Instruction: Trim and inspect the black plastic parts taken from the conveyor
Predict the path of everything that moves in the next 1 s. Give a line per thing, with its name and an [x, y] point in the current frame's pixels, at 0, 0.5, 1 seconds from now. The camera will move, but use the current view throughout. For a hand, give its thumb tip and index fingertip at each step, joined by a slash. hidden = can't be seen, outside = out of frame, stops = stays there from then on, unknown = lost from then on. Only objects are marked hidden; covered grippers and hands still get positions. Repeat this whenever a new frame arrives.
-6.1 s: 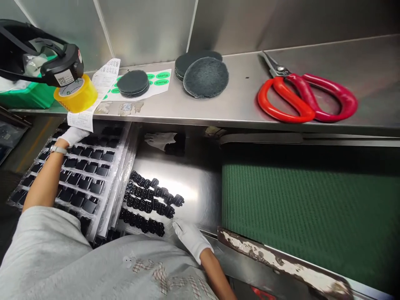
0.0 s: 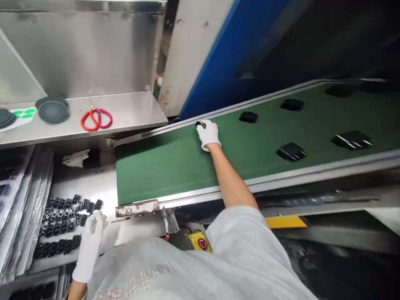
black plastic shell: [201, 125] [44, 263] [4, 277]
left hand: [102, 214]/[101, 212] [119, 242]/[94, 215] [76, 265]/[68, 234]
right hand: [197, 126]/[197, 126] [88, 238]/[86, 222] [118, 231]/[119, 224]

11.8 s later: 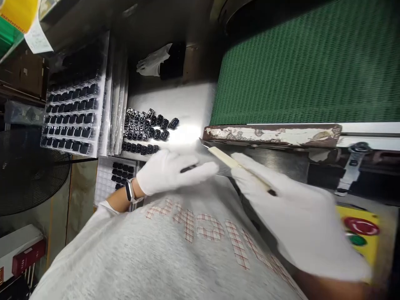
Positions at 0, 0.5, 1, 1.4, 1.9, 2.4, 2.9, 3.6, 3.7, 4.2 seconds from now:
black plastic shell: [189, 168] [193, 159] [199, 184] [202, 190] [203, 178] [201, 167] [195, 169] [196, 176] [196, 177] [195, 164]
left hand: [195, 165]/[201, 161] [199, 169]/[203, 152] [223, 211]/[212, 169] [227, 224]/[213, 179] [230, 214]/[211, 153] [228, 186]/[208, 142] [218, 182]/[210, 146] [220, 183]/[210, 154] [221, 186]/[208, 154] [200, 175]/[193, 155]

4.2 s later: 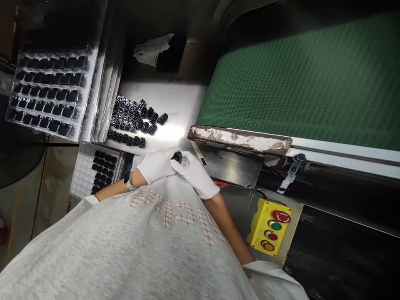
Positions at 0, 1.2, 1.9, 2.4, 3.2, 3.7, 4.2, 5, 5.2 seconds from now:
black plastic shell: [177, 157] hidden [157, 129] hidden hidden hidden hidden hidden hidden
black plastic shell: hidden hidden hidden [240, 167] [210, 162] [214, 164] [219, 165] [224, 169] [222, 169]
left hand: [180, 168]/[177, 149] [161, 143]/[155, 142] [173, 127]/[160, 116] [257, 213]/[293, 130] [237, 198]/[231, 138] [219, 200]/[217, 139] [215, 201]/[217, 151] [217, 205]/[209, 182] [212, 202]/[205, 178]

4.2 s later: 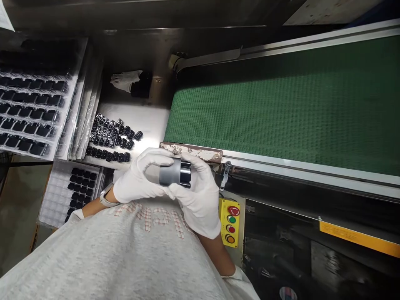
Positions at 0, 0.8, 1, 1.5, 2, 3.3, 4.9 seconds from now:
black plastic shell: [175, 173] [178, 176] [176, 176] [176, 175] [175, 178] [174, 176] [167, 177]
left hand: [175, 201]/[172, 163] [174, 203]/[168, 187] [170, 201]/[166, 184] [173, 201]/[158, 183] [175, 200]/[175, 162] [168, 206]/[164, 159] [170, 173]/[149, 183]
right hand: [163, 182]/[182, 156] [165, 188]/[184, 162] [166, 187]/[183, 161] [164, 187]/[184, 161] [163, 195]/[187, 169] [161, 195]/[183, 167] [154, 190]/[168, 169]

